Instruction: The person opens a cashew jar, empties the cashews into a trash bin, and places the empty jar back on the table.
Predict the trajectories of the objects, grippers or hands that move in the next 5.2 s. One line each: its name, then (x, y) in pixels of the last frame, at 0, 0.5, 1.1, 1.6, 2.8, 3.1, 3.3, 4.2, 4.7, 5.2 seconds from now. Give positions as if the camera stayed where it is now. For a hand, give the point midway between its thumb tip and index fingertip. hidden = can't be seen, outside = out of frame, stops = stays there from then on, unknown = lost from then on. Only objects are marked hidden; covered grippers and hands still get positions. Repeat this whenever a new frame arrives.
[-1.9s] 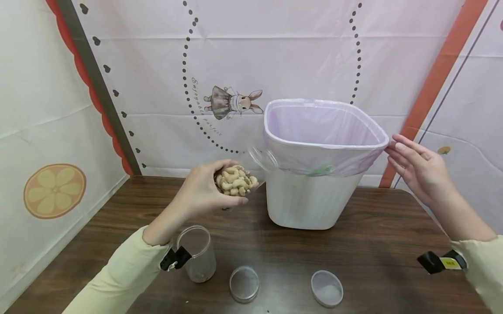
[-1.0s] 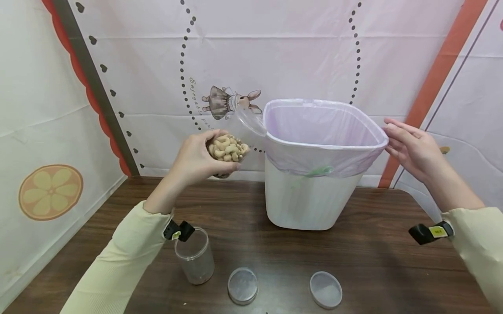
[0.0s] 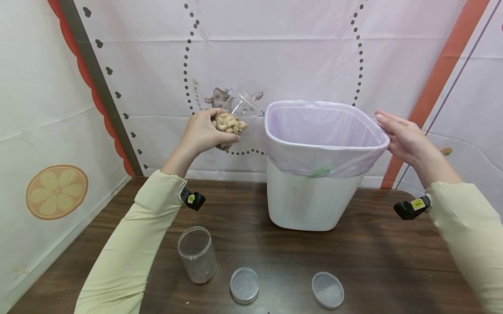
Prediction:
clear plastic jar: (235, 116) (240, 110) (249, 109) (258, 108) (272, 106) (275, 107) (276, 108) (280, 111) (282, 114) (283, 114)
cashews: (229, 125) (235, 117) (246, 116) (253, 113) (268, 111) (272, 112) (276, 115) (281, 118) stops
left hand: (230, 125) (236, 119) (246, 117) (251, 119) (257, 109) (259, 105) (259, 103) (264, 102) stops
right hand: (375, 114) (369, 113) (363, 115) (362, 117) stops

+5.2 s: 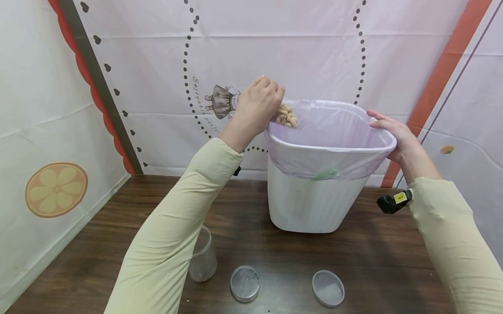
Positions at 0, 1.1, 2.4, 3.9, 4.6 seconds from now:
clear plastic jar: (284, 113) (286, 114) (290, 119) (288, 118) (287, 124)
cashews: (286, 117) (288, 123) (293, 134) hidden hidden
left hand: (267, 98) (271, 97) (276, 99) (274, 100) (281, 100)

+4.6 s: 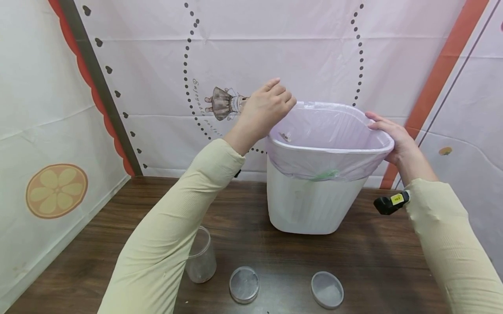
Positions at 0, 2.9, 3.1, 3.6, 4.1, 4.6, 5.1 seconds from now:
clear plastic jar: (286, 126) (260, 114) (259, 113) (254, 124) (260, 149) (270, 174) (285, 204)
left hand: (279, 102) (247, 115) (248, 119) (249, 136) (258, 163) (270, 189) (283, 215)
right hand: (362, 118) (393, 135) (395, 140) (400, 154) (396, 171) (386, 185) (379, 195)

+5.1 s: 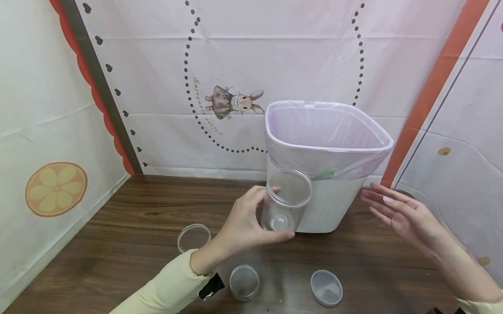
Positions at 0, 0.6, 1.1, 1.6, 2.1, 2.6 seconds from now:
clear plastic jar: (285, 203) (301, 234) (305, 251) (303, 262) (299, 267) hidden
left hand: (284, 214) (296, 241) (301, 257) (301, 269) (295, 274) unknown
right hand: (378, 194) (372, 206) (368, 213) unknown

